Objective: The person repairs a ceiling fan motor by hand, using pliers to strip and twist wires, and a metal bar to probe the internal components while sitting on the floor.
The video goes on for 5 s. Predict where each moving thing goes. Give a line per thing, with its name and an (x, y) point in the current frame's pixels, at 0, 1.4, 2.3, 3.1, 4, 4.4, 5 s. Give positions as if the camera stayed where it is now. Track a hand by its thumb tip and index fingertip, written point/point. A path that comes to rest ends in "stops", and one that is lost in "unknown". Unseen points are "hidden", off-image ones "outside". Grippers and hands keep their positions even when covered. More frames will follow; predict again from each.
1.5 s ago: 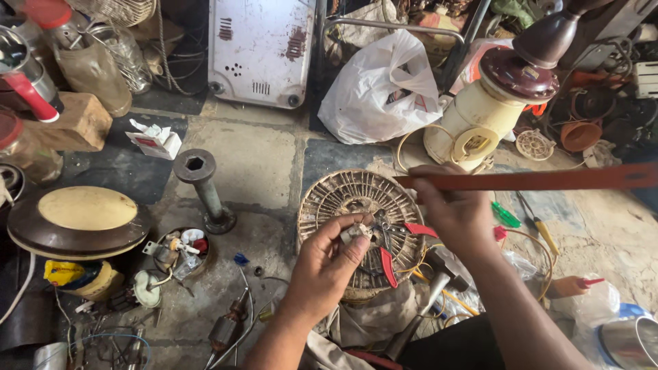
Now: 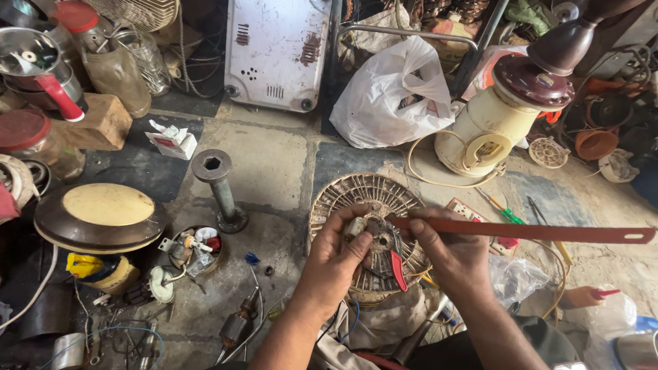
long red hacksaw blade: (524, 230) (526, 234) (531, 239) (474, 203) (519, 212) (522, 231) (532, 215)
small white switch with wires: (356, 227) (365, 230) (367, 243) (373, 232) (354, 230) (366, 236) (368, 235)
left hand: (372, 235)/(371, 208) (375, 238)/(373, 211) (359, 225)/(380, 222) (382, 240)/(368, 204) (364, 232)/(368, 226) (369, 238)/(378, 226) (374, 240)/(382, 230)
right hand: (416, 225)/(412, 213) (425, 223)/(425, 214) (421, 217)/(420, 209) (422, 238)/(408, 227) (453, 207)/(425, 218) (415, 224)/(421, 217) (410, 215)/(411, 210)

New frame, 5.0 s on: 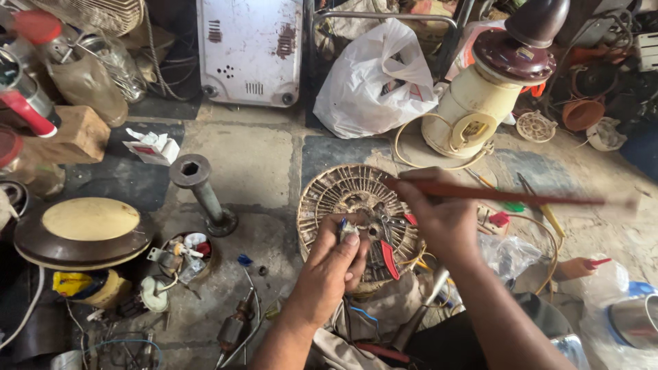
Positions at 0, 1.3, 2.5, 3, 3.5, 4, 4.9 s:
long red hacksaw blade: (509, 196) (510, 225) hidden (484, 302) (512, 274) (526, 229) (520, 220)
small white switch with wires: (347, 231) (344, 228) (358, 231) (359, 234) (355, 232) (354, 236) (360, 239)
left hand: (353, 235)/(362, 225) (327, 222)/(349, 209) (354, 237)/(361, 213) (358, 240)/(362, 210) (344, 232)/(365, 215) (340, 230)/(367, 214) (371, 248)/(372, 224)
right hand: (389, 207)/(390, 201) (408, 231)/(405, 224) (392, 246)/(400, 239) (391, 243)/(398, 238) (404, 232)/(405, 223) (402, 213)/(403, 204) (396, 218)/(396, 207)

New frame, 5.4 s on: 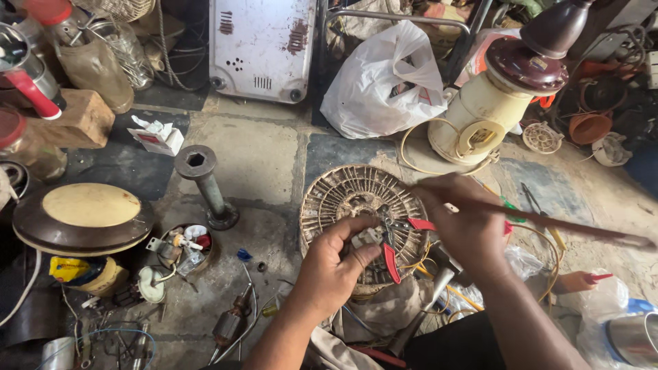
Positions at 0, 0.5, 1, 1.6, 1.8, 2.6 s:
long red hacksaw blade: (535, 218) (538, 185) (534, 194) (548, 216) (603, 281) outside
small white switch with wires: (367, 238) (359, 231) (362, 231) (361, 233) (371, 233) (416, 262)
left hand: (378, 248)/(379, 225) (368, 241)/(372, 212) (365, 239)/(369, 206) (370, 243)/(371, 215) (382, 244)/(381, 223) (426, 266)/(431, 249)
right hand: (412, 213)/(412, 203) (416, 193)/(416, 186) (410, 193)/(410, 188) (449, 194)/(451, 187) (499, 255)/(491, 246) (573, 315)/(548, 292)

